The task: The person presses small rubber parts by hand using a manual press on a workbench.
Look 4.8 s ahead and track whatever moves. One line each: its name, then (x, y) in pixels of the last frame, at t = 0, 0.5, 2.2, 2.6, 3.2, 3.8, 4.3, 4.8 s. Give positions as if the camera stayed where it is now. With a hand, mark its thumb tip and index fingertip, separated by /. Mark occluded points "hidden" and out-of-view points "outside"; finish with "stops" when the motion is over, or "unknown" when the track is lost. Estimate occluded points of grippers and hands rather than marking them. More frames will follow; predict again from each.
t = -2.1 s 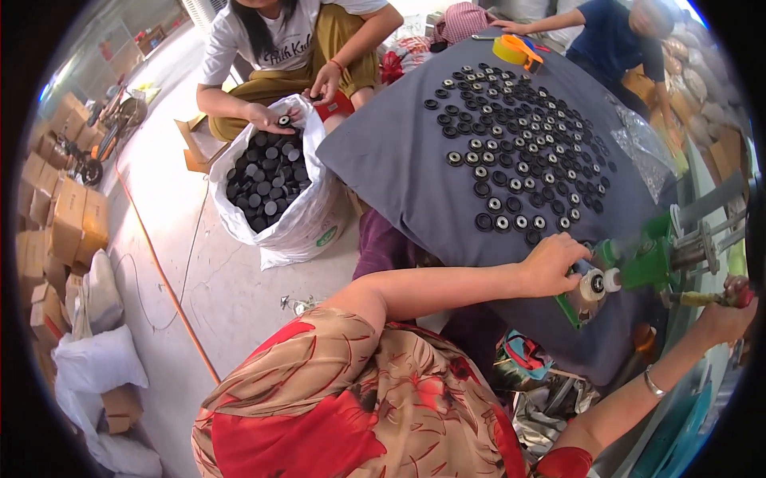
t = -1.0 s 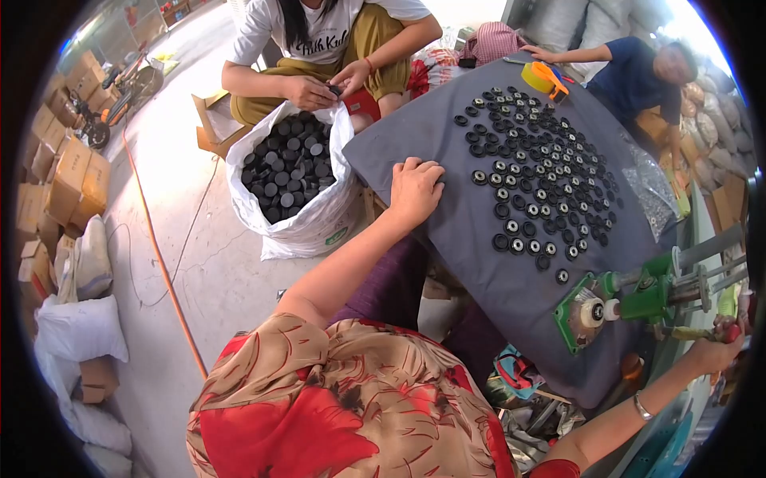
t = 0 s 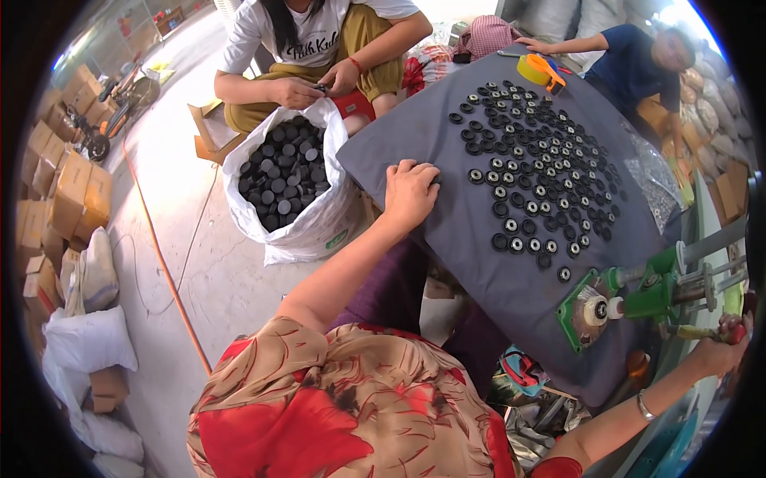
press lever with red knob: (709, 332) (708, 331) hidden hidden (692, 355) (658, 367) (639, 372) (655, 368)
left hand: (434, 186)/(436, 172) (433, 186)/(435, 173) (594, 312)/(618, 276) (592, 315)/(615, 279) (594, 315)/(617, 271) stops

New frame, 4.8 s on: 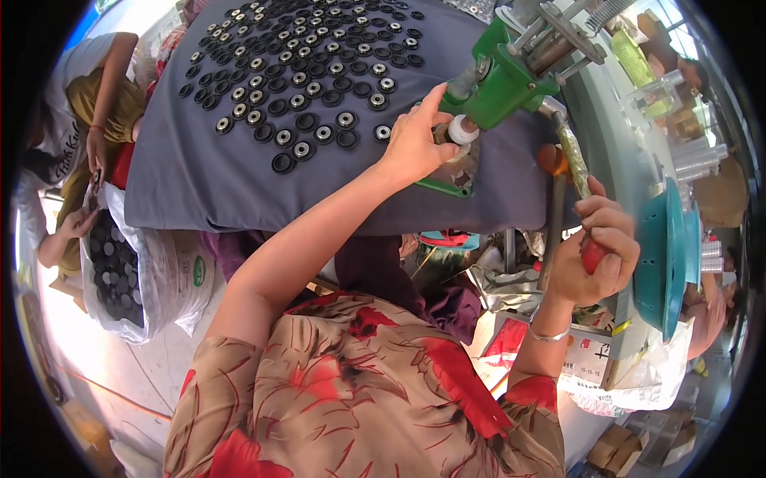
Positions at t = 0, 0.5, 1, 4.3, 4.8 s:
press lever with red knob: (577, 170) (563, 178) (603, 102) (621, 110) (613, 104)
black rubber wheel with metal center: (444, 133) (443, 135) (358, 141) (166, 122) (446, 135)
left hand: (455, 153)/(442, 88) (448, 149)/(440, 86) (353, 150)/(348, 99) (180, 121)/(169, 101) (447, 151)/(450, 86)
right hand: (614, 260)/(594, 233) (576, 261)/(562, 241) (688, 101)/(666, 81) (695, 103)/(677, 83) (709, 97)/(685, 71)

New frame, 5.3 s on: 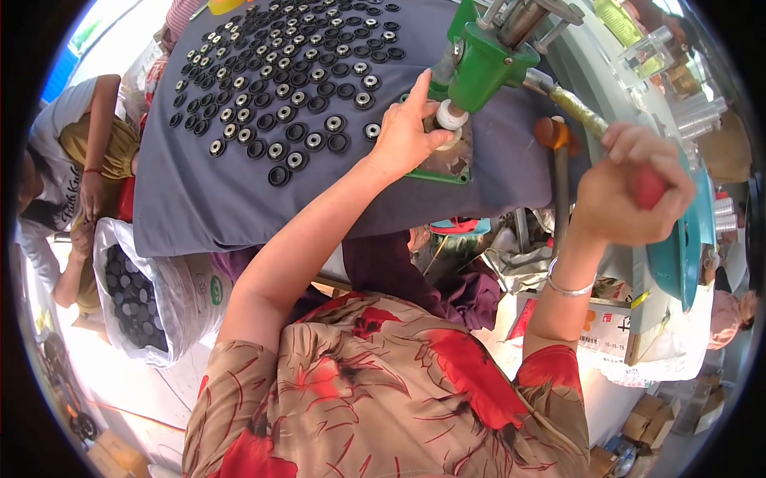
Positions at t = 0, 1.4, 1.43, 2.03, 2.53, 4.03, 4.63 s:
press lever with red knob: (592, 123) (610, 63) (607, 63) (610, 56) (613, 57) (607, 50) (606, 51)
black rubber wheel with metal center: (434, 122) (291, 150) (285, 152) (195, 177) (130, 272) (198, 188) (199, 187)
left hand: (449, 137)/(425, 70) (267, 163)/(289, 105) (261, 163)/(286, 107) (177, 191)/(190, 155) (130, 282)/(122, 269) (207, 194)/(190, 182) (206, 193)/(193, 182)
right hand: (684, 200)/(660, 162) (651, 19)/(652, 9) (653, 21)/(657, 11) (652, 28)/(644, 13) (644, 30)/(650, 12) (644, 29)/(648, 12) (639, 29)/(643, 13)

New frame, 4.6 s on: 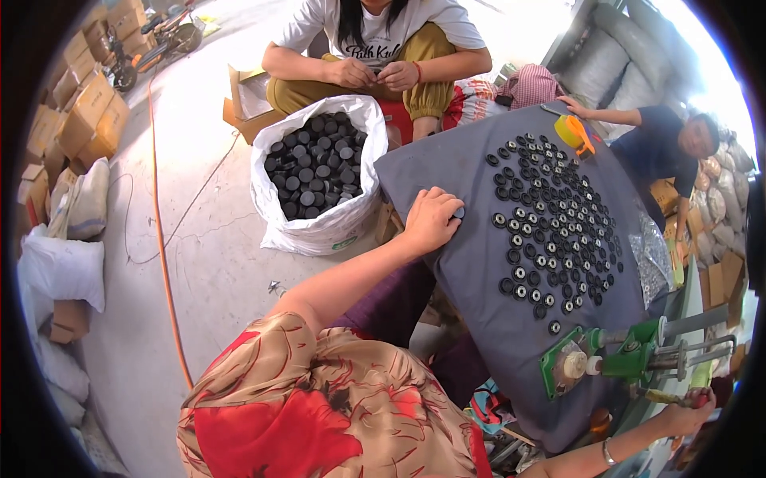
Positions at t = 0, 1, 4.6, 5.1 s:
left hand: (455, 221)/(461, 206) (456, 221)/(460, 206) (452, 218)/(460, 194) (452, 214)/(452, 174)

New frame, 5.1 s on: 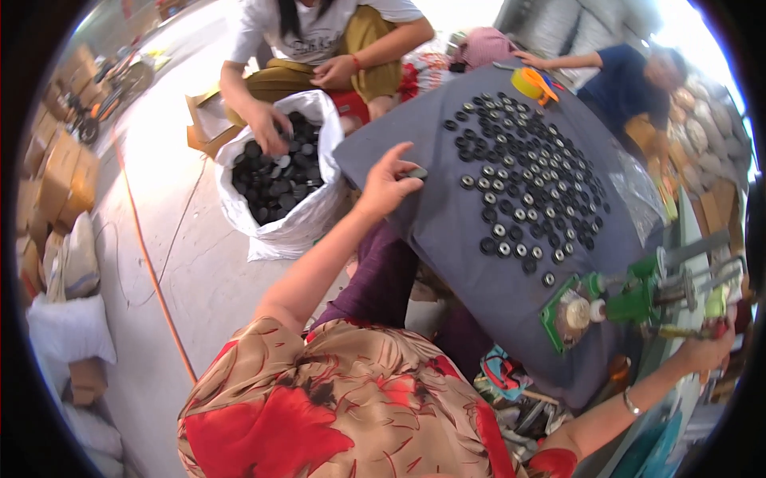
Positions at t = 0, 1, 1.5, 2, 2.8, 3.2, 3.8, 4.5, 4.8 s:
black rubber wheel with metal center: (416, 174) (448, 272) (447, 249) (430, 251) (311, 120) (304, 120) (298, 119) (295, 130) (295, 134)
left hand: (419, 185)/(411, 146) (446, 270)/(487, 227) (440, 255)/(449, 232) (425, 265)/(427, 230) (298, 116)/(307, 125) (292, 117)/(302, 125) (288, 120)/(301, 121) (285, 130)/(294, 133) (285, 134)/(295, 137)
right hand: (716, 328)/(727, 315) (452, 284)/(446, 253) (444, 265)/(451, 228) (423, 261)/(428, 222) (416, 226)/(428, 185) (469, 271)/(470, 252) (482, 289)/(482, 273) (492, 284)/(491, 273) (491, 286)/(490, 274)

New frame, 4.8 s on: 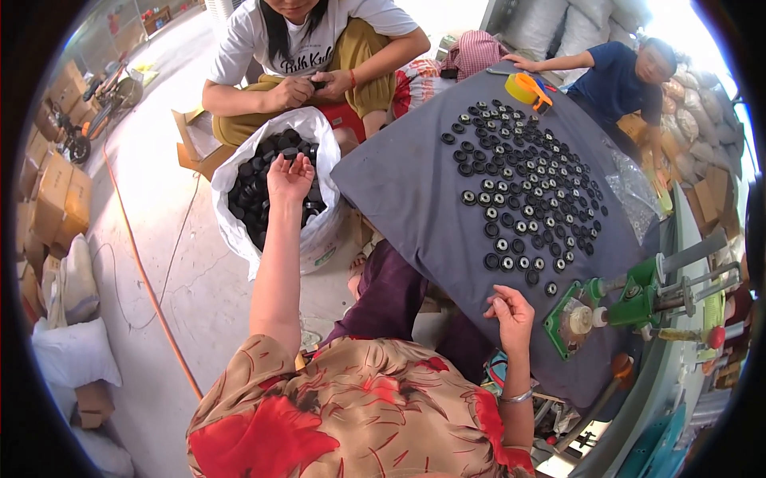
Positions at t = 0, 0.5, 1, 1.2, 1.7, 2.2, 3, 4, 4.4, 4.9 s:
left hand: (279, 155)/(289, 157) (279, 155)/(289, 159) (280, 157)/(288, 162) (281, 158)/(290, 161) (285, 158)/(297, 153) (397, 177)/(402, 171) (421, 199)/(425, 192) (441, 184)/(446, 177) (461, 175)/(465, 168) (462, 183)/(462, 172)
right hand: (495, 299)/(494, 287) (495, 299)/(494, 287) (496, 298)/(494, 286) (495, 299)/(493, 287) (497, 301)/(495, 289) (496, 301)/(495, 290) (495, 301)/(494, 289) (693, 373)/(701, 361) (723, 315)/(730, 302) (723, 321)/(733, 315)

